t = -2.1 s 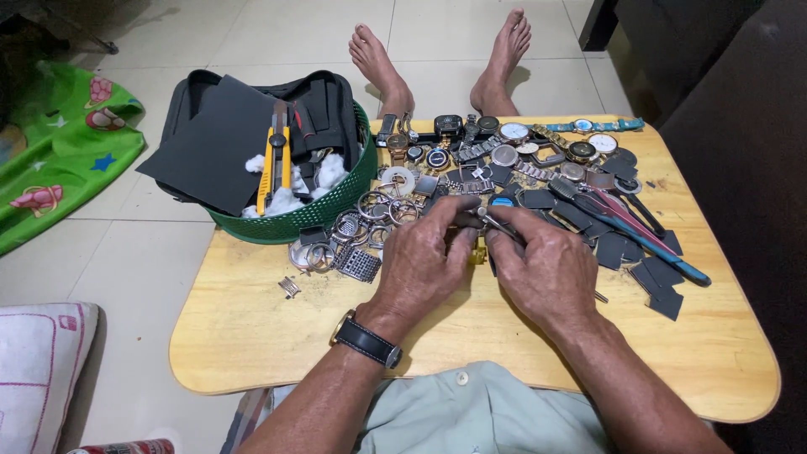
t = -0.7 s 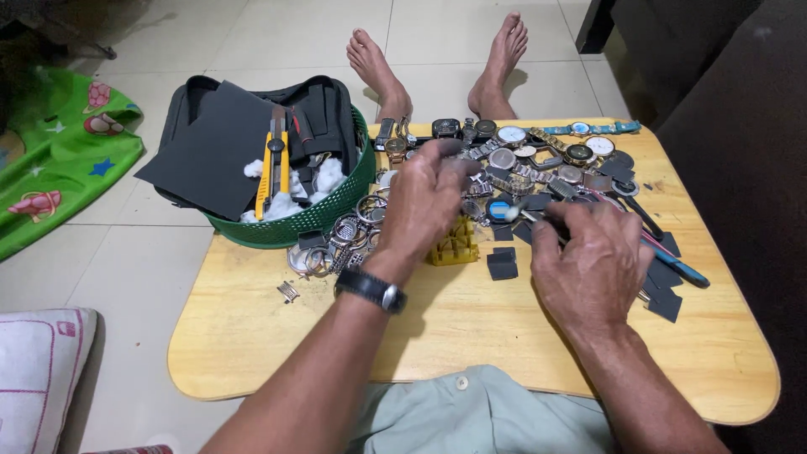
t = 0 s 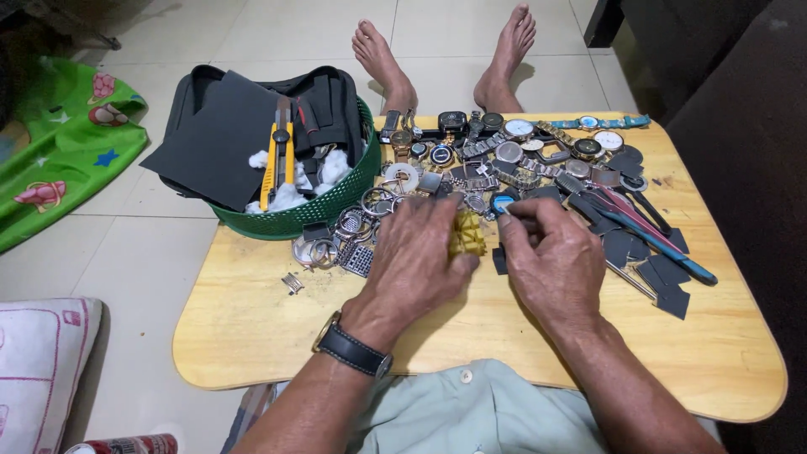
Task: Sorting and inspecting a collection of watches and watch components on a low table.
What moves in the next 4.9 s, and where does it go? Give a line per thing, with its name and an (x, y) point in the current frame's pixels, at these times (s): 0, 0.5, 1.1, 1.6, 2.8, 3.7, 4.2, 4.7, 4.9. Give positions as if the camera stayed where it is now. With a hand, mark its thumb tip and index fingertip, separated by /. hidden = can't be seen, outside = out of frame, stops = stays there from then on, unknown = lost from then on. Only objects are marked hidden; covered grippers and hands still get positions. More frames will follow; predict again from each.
silver metal watch band clasp: hidden (457, 253) hidden hidden hidden (488, 223) (490, 231) (481, 241) (482, 241)
yellow plastic holder block: (464, 233) (395, 225) (403, 219) stops
small dark sandpaper piece: (499, 261) (499, 261) (499, 261) (499, 261) (542, 238) (500, 232) (487, 228) (481, 227) (475, 229)
left hand: (465, 256)/(459, 196) (405, 249)/(381, 199) (467, 285)/(465, 268) (460, 241)/(463, 230) (505, 186)/(519, 171) (480, 235)/(497, 224) (484, 238)/(501, 236) (483, 244)/(498, 236) (483, 244)/(500, 229)
right hand: (507, 218)/(511, 209) (495, 248)/(500, 228) (530, 228)/(530, 213) (528, 232)/(533, 212) (549, 214)/(549, 215) (509, 209)/(515, 199) (494, 210)/(501, 195) (487, 209)/(506, 178) (478, 218)/(502, 178)

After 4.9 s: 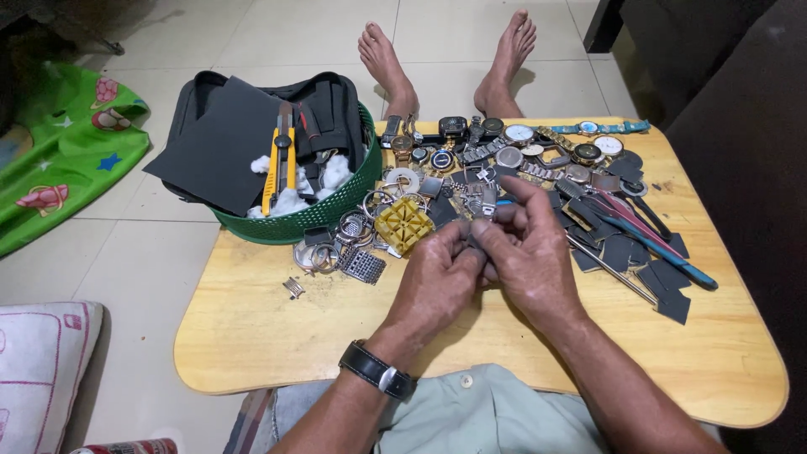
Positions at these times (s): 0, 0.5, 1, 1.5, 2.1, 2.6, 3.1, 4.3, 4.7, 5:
silver metal watch band clasp: (481, 247) (483, 249) (490, 246) (495, 255) (481, 249) (469, 246) (462, 238) (438, 230) (437, 230) (477, 238)
small dark sandpaper piece: (474, 236) (479, 234) (486, 233) (494, 270) (492, 254) (481, 256) (474, 267) (469, 253) (473, 240) (493, 244)
left hand: (482, 250)/(499, 235) (496, 261)/(502, 238) (501, 266)/(508, 242) (490, 233)/(470, 229) (483, 263)/(491, 262) (472, 259)/(485, 259) (466, 250)/(478, 246) (454, 233)/(450, 224) (456, 230)/(457, 222) (469, 241)/(485, 237)
right hand: (477, 224)/(501, 185) (485, 212)/(507, 182) (491, 203)/(502, 188) (477, 242)/(476, 214) (482, 218)/(495, 200) (475, 222)/(475, 215) (544, 249)/(530, 237) (499, 236)/(504, 218) (465, 249)/(471, 248) (496, 227)/(493, 222)

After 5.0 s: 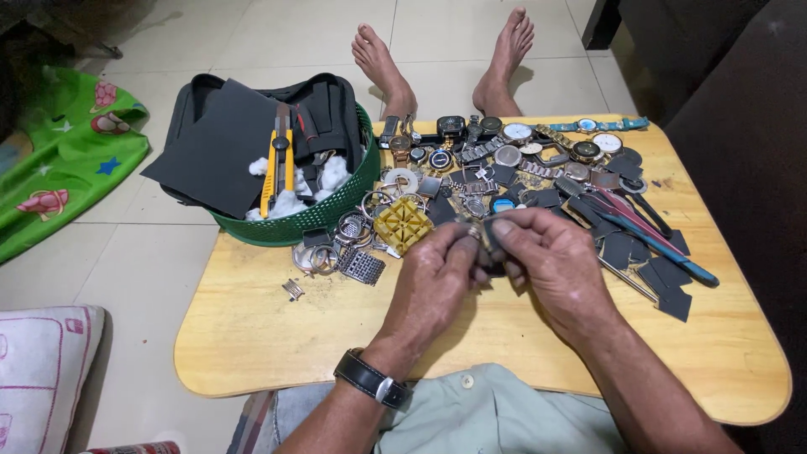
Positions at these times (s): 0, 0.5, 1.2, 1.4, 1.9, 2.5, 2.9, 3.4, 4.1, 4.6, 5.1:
small dark sandpaper piece: (494, 242) (483, 247) (481, 248) (493, 241) (485, 252) hidden hidden hidden (472, 231) stops
left hand: (470, 240)/(486, 236) (470, 242)/(489, 236) (474, 248)/(486, 227) (479, 255)/(494, 238) (481, 253)/(492, 234) (481, 253)/(497, 241) (474, 251)/(489, 237) (478, 256)/(493, 242) (477, 243)/(485, 211) (485, 251)/(469, 208) (483, 253)/(463, 206)
right hand: (497, 226)/(494, 220) (479, 215)/(483, 200) (469, 213)/(471, 204) (492, 201)/(494, 190) (480, 210)/(481, 188) (485, 199)/(488, 193) (487, 201)/(497, 184) (484, 199)/(492, 202) (477, 207)/(492, 188) (485, 202)/(499, 187) (481, 201)/(497, 183)

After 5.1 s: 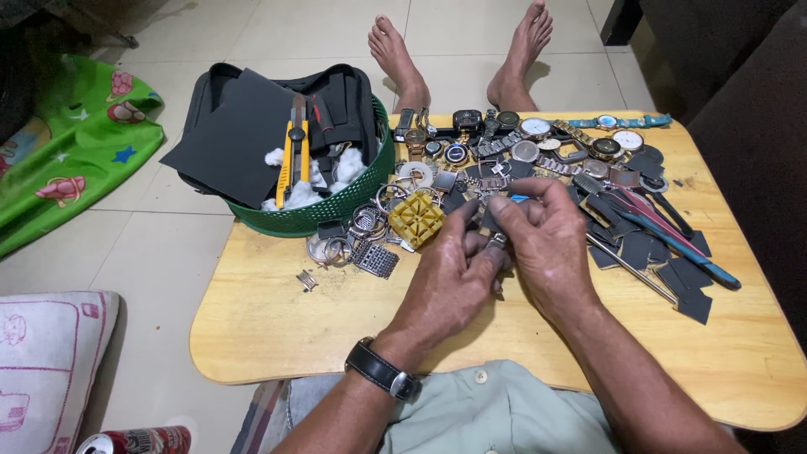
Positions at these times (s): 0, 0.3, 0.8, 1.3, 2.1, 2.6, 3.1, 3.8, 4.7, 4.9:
silver metal watch band clasp: (497, 241) (490, 241) (487, 239) (480, 236) (495, 229) (487, 216) (492, 213) (495, 238) (488, 226) (488, 243)
small dark sandpaper piece: (489, 223) (487, 224) (488, 224) (484, 227) (490, 232) (482, 240) (481, 237) (496, 214) (486, 239) (489, 226)
left hand: (499, 250)/(479, 201) (497, 245)/(473, 199) (494, 246)/(470, 200) (492, 244)/(471, 198) (491, 250)/(484, 212) (488, 245)/(497, 233) (493, 252)/(502, 242) (498, 256)/(512, 243) (495, 249)/(502, 252) (497, 253)/(506, 245)
right hand: (497, 196)/(513, 178) (501, 205)/(512, 187) (500, 204)/(507, 192) (496, 206)/(507, 187) (491, 211)/(516, 179) (483, 220)/(500, 188) (482, 219)/(500, 188) (503, 193)/(511, 182) (486, 224)/(497, 195) (496, 206)/(503, 189)

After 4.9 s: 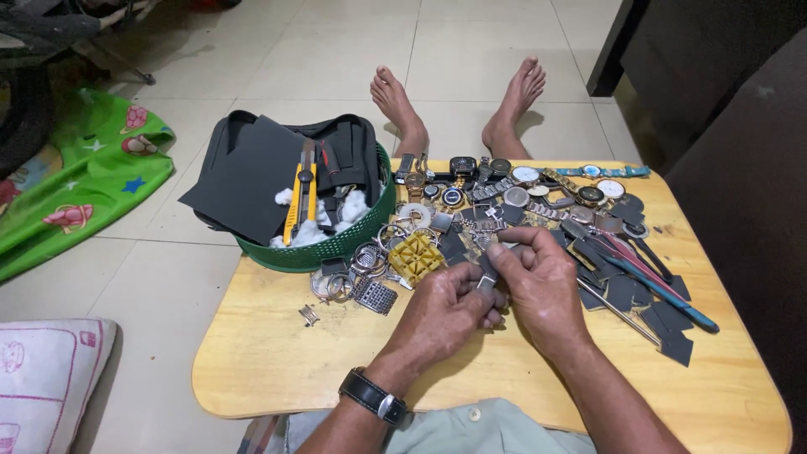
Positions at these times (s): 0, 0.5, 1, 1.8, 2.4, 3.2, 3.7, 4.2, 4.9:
small dark sandpaper piece: (487, 266) (477, 273) (484, 260) (486, 264) (488, 260) (489, 262) (485, 267) (483, 261) (478, 281)
right hand: (493, 248)/(499, 232) (479, 260)/(495, 235) (486, 244)/(493, 237) (490, 249)/(496, 239) (491, 241)/(496, 239) (493, 242)/(497, 240) (487, 249)/(497, 232) (485, 245)/(495, 233) (474, 266)/(494, 231)

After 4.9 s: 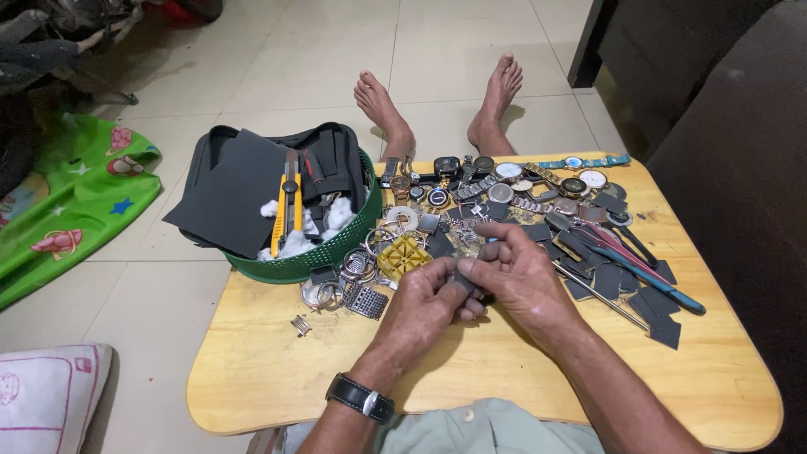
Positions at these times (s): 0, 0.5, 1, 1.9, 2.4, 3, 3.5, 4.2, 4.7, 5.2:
silver metal watch band clasp: (464, 275) (460, 275) (464, 274) hidden hidden (477, 275) (476, 276) (483, 274) (468, 276) hidden
small dark sandpaper piece: (465, 280) (466, 269) (469, 265) (464, 263) (463, 266) (476, 260) (476, 258) (485, 248) (483, 292) (471, 254)
right hand: (460, 265)/(478, 229) (464, 253)/(461, 238) (467, 250)/(482, 249) (468, 246)/(474, 228) (457, 250)/(466, 248) (474, 238)/(488, 224) (477, 235)/(489, 221) (483, 226)/(493, 217) (466, 242)/(481, 222) (453, 254)/(469, 229)

